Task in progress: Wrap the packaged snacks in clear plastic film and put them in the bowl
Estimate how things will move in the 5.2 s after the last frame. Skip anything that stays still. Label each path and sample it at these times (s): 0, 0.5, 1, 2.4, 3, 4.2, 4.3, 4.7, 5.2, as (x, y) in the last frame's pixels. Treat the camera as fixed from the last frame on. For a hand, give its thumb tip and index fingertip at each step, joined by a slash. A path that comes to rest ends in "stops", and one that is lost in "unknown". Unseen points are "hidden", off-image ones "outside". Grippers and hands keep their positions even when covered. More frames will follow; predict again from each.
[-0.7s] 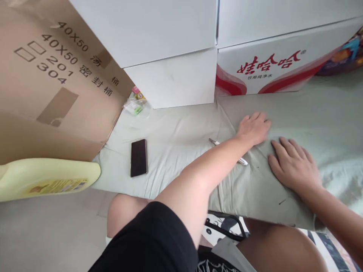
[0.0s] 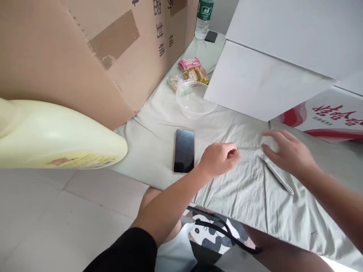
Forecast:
clear plastic bowl: (195, 99) (228, 114) (271, 130) (261, 131) stops
green-edged cracker packets: (178, 83) (178, 83) (178, 83) hidden (231, 152) (235, 150) (224, 141) (203, 129) (182, 127)
clear plastic film: (177, 82) (177, 82) (177, 82) hidden (238, 154) (256, 162) (242, 149) (204, 136) (175, 127)
left hand: (241, 153)/(234, 160) (226, 139)/(218, 149) (228, 142)/(221, 154) (198, 122)/(193, 133) (223, 144)/(223, 141) (243, 148)/(230, 135) (231, 140)/(218, 131) (199, 123)/(190, 120) (172, 119)/(168, 118)
right hand: (262, 144)/(257, 137) (228, 130)/(226, 133) (265, 139)/(272, 124) unknown

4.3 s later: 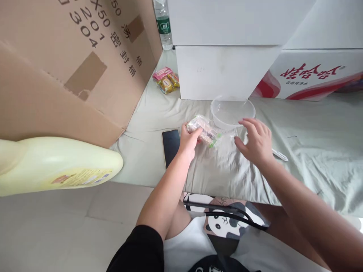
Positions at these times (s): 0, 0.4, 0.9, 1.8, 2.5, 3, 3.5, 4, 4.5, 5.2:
green-edged cracker packets: (204, 131) (144, 134) (119, 131) (120, 132) (136, 123) (131, 120) (122, 126) (121, 132) (195, 130) (247, 137)
clear plastic film: (211, 134) (150, 136) (123, 131) (126, 135) (136, 120) (132, 118) (126, 127) (125, 134) (196, 129) (248, 137)
square yellow snack packet: (166, 85) (166, 85) (166, 85) hidden (157, 119) stops
pink snack packet: (162, 73) (162, 73) (162, 73) (162, 73) (161, 83) (156, 88) (154, 103) stops
long yellow snack packet: (175, 79) (175, 79) (175, 79) (175, 79) (177, 86) (178, 91) (175, 98) (171, 106) stops
left hand: (205, 129)/(194, 124) (171, 123)/(165, 122) (150, 126)/(148, 127) (149, 127)/(147, 128) (157, 127)/(157, 128) (158, 125)/(156, 125) (151, 126)/(150, 125) (154, 125)/(152, 124) (206, 135)/(199, 123) (232, 146)/(225, 132)
right hand: (238, 138)/(235, 127) (247, 128)/(233, 120) (166, 107)/(160, 102) unknown

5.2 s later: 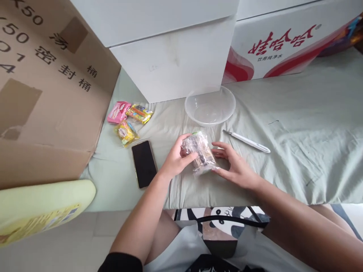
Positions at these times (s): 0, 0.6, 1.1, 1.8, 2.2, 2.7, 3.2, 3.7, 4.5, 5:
green-edged cracker packets: (199, 151) (183, 144) (202, 151) (179, 143) (175, 143) (172, 142) (170, 139) (179, 136) (173, 138) (199, 159)
clear plastic film: (200, 152) (182, 141) (202, 152) (177, 141) (172, 142) (170, 140) (168, 138) (176, 137) (171, 137) (204, 163)
slim white knife: (247, 141) (247, 141) (247, 141) (247, 141) (247, 141) (238, 143) (229, 143) (188, 139) (223, 151) (252, 146)
left hand: (200, 154)/(193, 136) (183, 147)/(177, 135) (199, 165)/(199, 146) (177, 148)/(174, 136) (172, 149)/(174, 139) (169, 147)/(170, 137) (165, 149)/(167, 137) (173, 149)/(175, 141) (173, 143)/(158, 130) (192, 152)/(187, 139)
right hand: (211, 168)/(212, 147) (214, 155)/(211, 145) (204, 162)/(206, 138) (210, 158)/(204, 148) (216, 153)/(211, 146) (235, 144)/(232, 140) (221, 149)/(220, 143) (186, 142)/(189, 137) (218, 158)/(220, 149) (245, 152)/(236, 142)

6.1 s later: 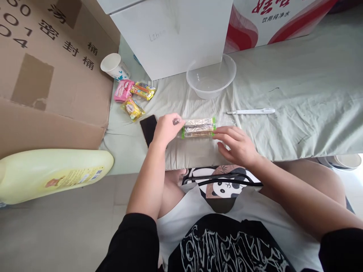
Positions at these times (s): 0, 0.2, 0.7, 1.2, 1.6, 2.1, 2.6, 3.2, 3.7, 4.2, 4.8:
green-edged cracker packets: (199, 128) (199, 129) (199, 135) (199, 135) (199, 135) (199, 135) (199, 135) (221, 126) (230, 53) (206, 87) (237, 74)
clear plastic film: (200, 128) (194, 128) (195, 129) (187, 134) (180, 138) (185, 129) (194, 130) (203, 124) (197, 131) (186, 132) (191, 127)
white paper cup with blue pattern: (115, 67) (115, 67) (115, 67) (115, 67) (116, 64) (170, 87) stops
left hand: (183, 123)/(181, 120) (183, 112)/(180, 118) (168, 107)/(167, 114) unknown
right hand: (221, 142)/(212, 139) (218, 138)/(209, 131) (213, 152)/(209, 155) (135, 100)/(131, 103) (124, 81)/(124, 83) (180, 98)/(174, 103) (217, 147)/(212, 147) (222, 133)/(219, 117) (226, 74)/(235, 40) (209, 96)/(205, 90) (217, 135)/(214, 106)

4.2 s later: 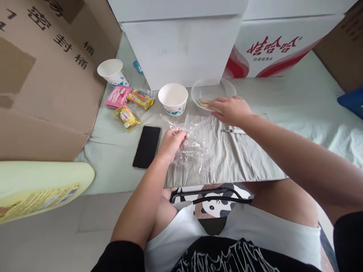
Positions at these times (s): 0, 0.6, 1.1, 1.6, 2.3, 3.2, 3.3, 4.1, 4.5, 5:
green-edged cracker packets: (208, 104) (236, 97) stops
clear plastic film: (190, 147) (197, 142) (207, 132) (199, 141) (213, 141) (223, 138) (223, 138) (208, 138) (208, 149) (222, 149)
left hand: (187, 134)/(183, 138) (205, 141)/(199, 145) (191, 121)/(184, 125) (173, 102)/(167, 98) (204, 161)/(207, 166) (191, 133)/(184, 127) (193, 138)/(186, 126) (193, 147)/(188, 135) (201, 152)/(201, 137) (216, 170)/(219, 159)
right hand: (212, 113)/(207, 107) (219, 152)/(220, 124) (233, 137)/(238, 140) (232, 141)/(236, 144) (243, 138)/(250, 138) (251, 133)/(258, 122) (252, 132)/(261, 119) (228, 154)/(217, 152) (223, 165)/(211, 160) (233, 155)/(236, 156)

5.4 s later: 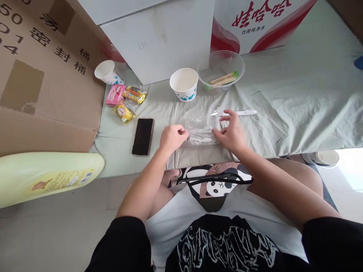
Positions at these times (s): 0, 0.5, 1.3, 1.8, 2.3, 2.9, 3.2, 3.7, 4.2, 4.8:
clear plastic film: (201, 132) (193, 132) (200, 129) (206, 128) (203, 124) (210, 125) (179, 77) hidden hidden (191, 80)
left hand: (187, 132)/(183, 137) (182, 134)/(182, 126) (186, 119)/(197, 128) (193, 127)/(195, 124) (189, 124)/(185, 113) (213, 128)/(212, 127) (179, 85)/(175, 82) (192, 90)/(190, 87) unknown
right hand: (214, 130)/(221, 115) (203, 145)/(200, 143) (210, 133)/(214, 137) (217, 123)/(217, 122) (213, 128)/(217, 122) (213, 128)/(212, 130) (224, 109)/(221, 113) (222, 103)/(222, 108) (218, 108)/(219, 111) (213, 116)/(212, 119)

